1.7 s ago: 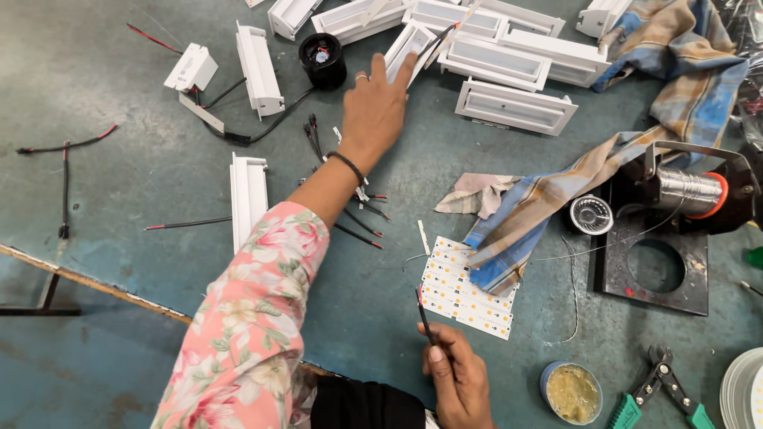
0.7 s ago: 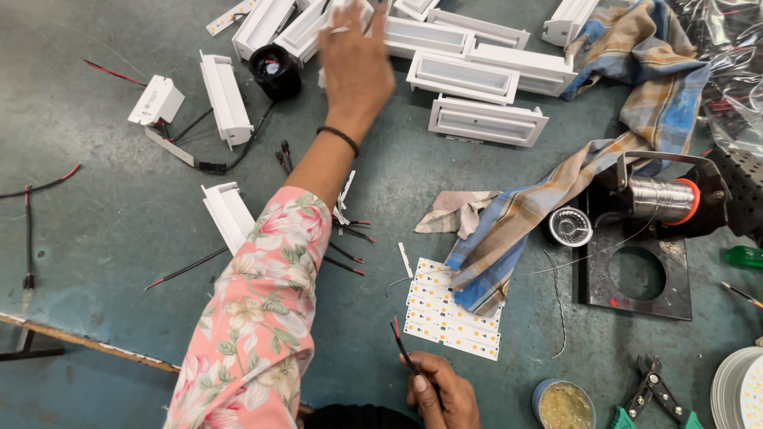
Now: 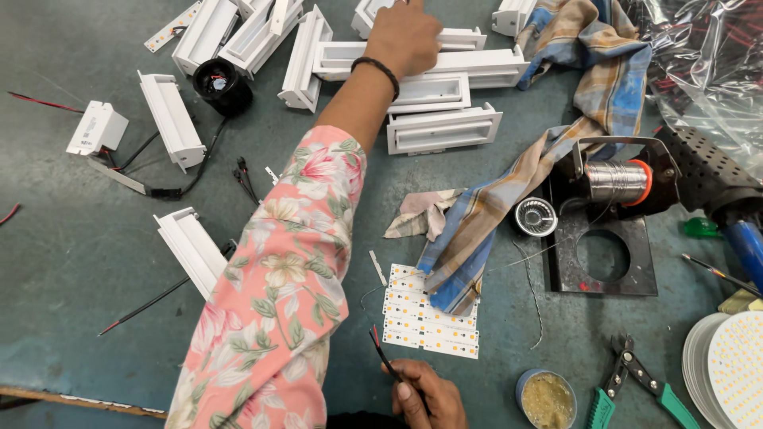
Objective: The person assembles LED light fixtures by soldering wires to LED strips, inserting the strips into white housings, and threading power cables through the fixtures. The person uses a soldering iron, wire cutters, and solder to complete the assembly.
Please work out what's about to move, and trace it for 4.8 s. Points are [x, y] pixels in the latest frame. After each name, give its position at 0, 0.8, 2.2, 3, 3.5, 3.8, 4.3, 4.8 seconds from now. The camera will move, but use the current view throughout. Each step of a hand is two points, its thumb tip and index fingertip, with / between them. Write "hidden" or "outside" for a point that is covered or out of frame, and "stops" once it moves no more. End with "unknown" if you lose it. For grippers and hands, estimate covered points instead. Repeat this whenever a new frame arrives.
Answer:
white fixture housing: [352, 60] [352, 60] [363, 79] outside outside outside outside outside
black cable with red tip: [389, 365] [384, 366] [390, 368] [426, 393] outside outside outside outside
left hand: [437, 46]/[430, 37] [322, 104]/[315, 66] [340, 65]/[354, 49] [285, 350]/[332, 325] [284, 393]/[362, 398] [278, 413]/[354, 379] outside/[322, 343] outside/[312, 352]
right hand: [403, 383]/[391, 368] [398, 384]/[387, 367] [401, 384]/[388, 369] [428, 403]/[427, 382] outside outside outside outside

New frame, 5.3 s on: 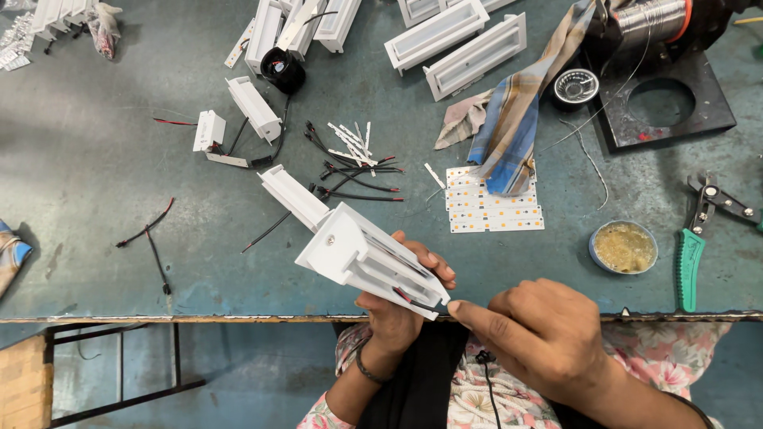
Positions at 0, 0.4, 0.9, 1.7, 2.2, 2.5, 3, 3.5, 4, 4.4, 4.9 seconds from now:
white fixture housing: [372, 261] [371, 266] [375, 266] [469, 201] [512, 245] [539, 271] [502, 264] [473, 231] [390, 251] [374, 229] [367, 225]
black cable with red tip: [439, 310] [440, 314] [451, 310] [526, 218] [505, 244] [537, 258] [508, 267] [433, 263] [359, 259] [342, 232] [335, 226]
left hand: [360, 305]/[399, 227] [358, 310]/[398, 233] [365, 310]/[403, 236] [445, 246]/[464, 202] [500, 295]/[456, 230] [515, 312]/[472, 251] [493, 308]/[452, 257] [447, 252]/[445, 243] [358, 242]/[353, 249] [342, 212]/[332, 220] [339, 208]/[325, 213]
right hand: [471, 323]/[459, 305] [479, 325]/[462, 304] [466, 321]/[474, 308] [541, 232]/[545, 223] [530, 254]/[531, 239] [547, 270]/[544, 252] [527, 274]/[527, 249] [492, 229]/[490, 203] [470, 248]/[466, 229] [485, 225]/[483, 219] [493, 226]/[491, 223]

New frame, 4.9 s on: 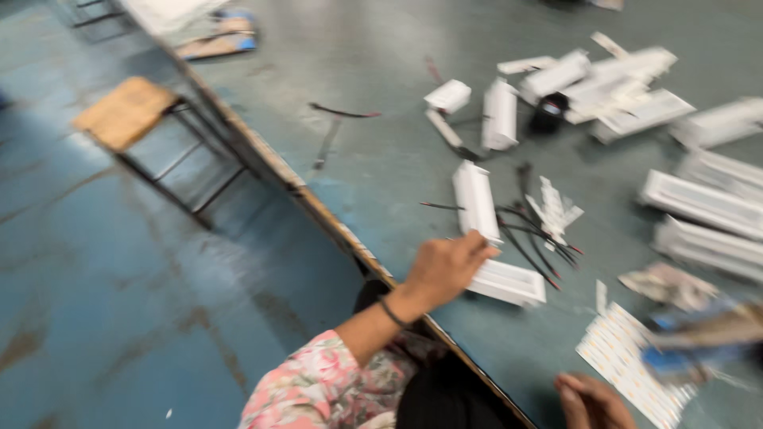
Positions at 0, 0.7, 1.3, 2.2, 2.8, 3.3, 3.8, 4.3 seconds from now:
white fixture housing: [503, 282] [479, 268] stops
white fixture housing: [712, 250] [722, 260] [683, 147] [394, 246] [427, 271] [457, 295] [474, 340] [488, 369]
black cable with red tip: [481, 256] [488, 241] stops
black cable with red tip: hidden hidden hidden [523, 236] [573, 289] [617, 322] [639, 344] [664, 364]
left hand: [499, 251]/[481, 242] [681, 249]/[681, 234] [620, 150]/[628, 136] [370, 264]/[401, 268] [398, 289]/[426, 285] [426, 301]/[453, 322] [448, 359]/[458, 315] [457, 380]/[477, 345]
right hand: [569, 379]/[571, 374] [554, 420]/[558, 418] [557, 398]/[558, 391] [538, 247]/[540, 236] [573, 309]/[568, 288] [603, 337]/[604, 315] [626, 358]/[629, 336] [651, 381]/[658, 357]

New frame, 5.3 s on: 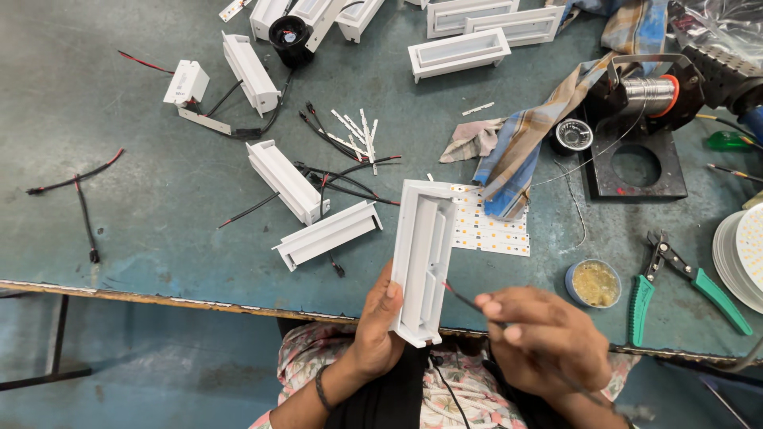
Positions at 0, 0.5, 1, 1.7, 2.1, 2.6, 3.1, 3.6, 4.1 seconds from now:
white fixture housing: [422, 262] [407, 268] [406, 271] [406, 274] [406, 277] [429, 277] [453, 231] [440, 248] [375, 279]
black cable with red tip: [507, 327] [457, 366] [469, 380] [470, 392] [470, 384] [449, 323] [479, 256] [450, 269] [329, 260]
left hand: [393, 286]/[418, 252] [372, 297]/[408, 287] [370, 304]/[409, 283] [365, 307]/[408, 283] [364, 310]/[407, 286] [391, 310]/[420, 270] [427, 265]/[440, 252] [398, 242]/[441, 239] [348, 271]/[358, 273]
right hand: [490, 315]/[517, 322] [439, 362]/[449, 345] [440, 359]/[458, 347] [436, 366]/[454, 361] [437, 365]/[462, 361] [438, 331]/[452, 322] [482, 267]/[472, 244] [442, 297]/[434, 278] [412, 335]/[397, 307]

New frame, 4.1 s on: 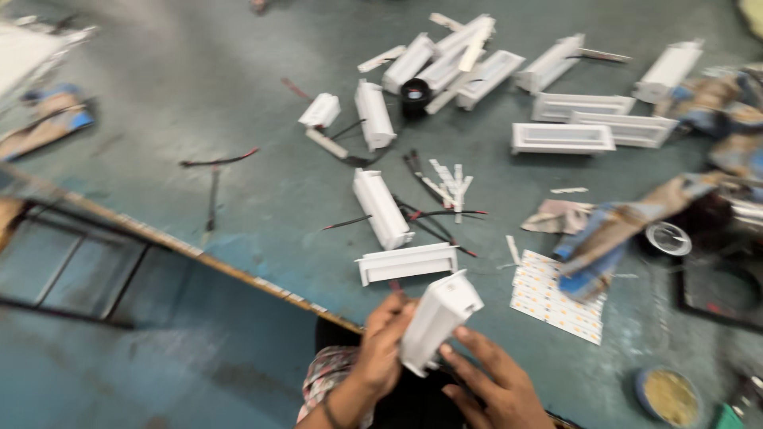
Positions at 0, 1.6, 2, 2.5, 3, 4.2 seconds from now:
white fixture housing: [438, 322] [408, 284] stops
white fixture housing: [563, 138] [468, 185] [370, 216] [285, 230] [327, 250] [379, 293]
black cable with red tip: [397, 292] [412, 255] stops
black cable with red tip: hidden hidden hidden hidden [449, 246] [503, 225]
left hand: [411, 307]/[419, 312] [429, 255]/[390, 194] [353, 271]/[320, 238] [283, 282]/[282, 268] [310, 301]/[304, 285] [363, 335]/[340, 292]
right hand: [453, 391]/[447, 357] [540, 177]/[558, 164] [480, 203]/[487, 196] [453, 221]/[454, 218] [461, 238]/[462, 236] [532, 251]/[519, 219]

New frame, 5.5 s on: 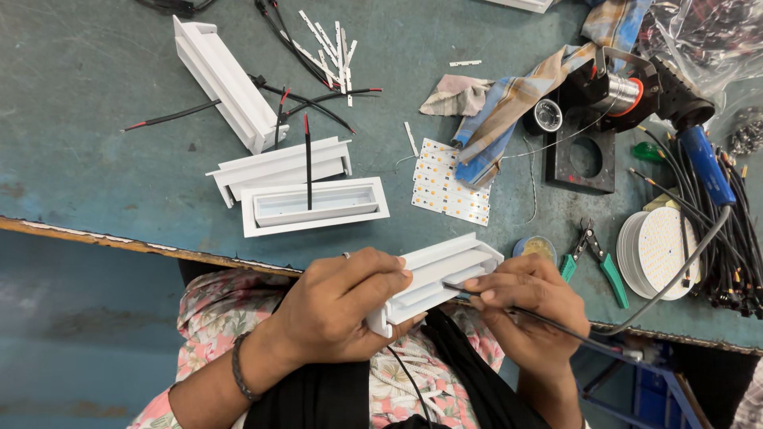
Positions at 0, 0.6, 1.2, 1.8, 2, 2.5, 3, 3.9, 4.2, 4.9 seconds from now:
white fixture housing: [432, 281] [430, 282] [443, 283] [462, 267] [466, 274] [435, 211] [407, 196] [107, 97] stops
black cable with red tip: [536, 317] [538, 322] [531, 322] [529, 293] [511, 290] [451, 258] [437, 246] [99, 85] stops
left hand: [413, 321]/[406, 277] [408, 319]/[404, 278] [413, 323]/[415, 281] [442, 299]/[433, 264] [448, 308]/[441, 271] [373, 211]/[370, 203] [338, 192]/[372, 198] [71, 108]/[86, 113] [67, 118]/[75, 129] [174, 133]/[166, 121]
right hand: [473, 296]/[492, 295] [490, 315]/[490, 304] [482, 309]/[489, 299] [543, 292]/[555, 268] [557, 300]/[541, 260] [503, 290]/[521, 202] [437, 311]/[443, 262] [489, 174]/[477, 148] outside outside

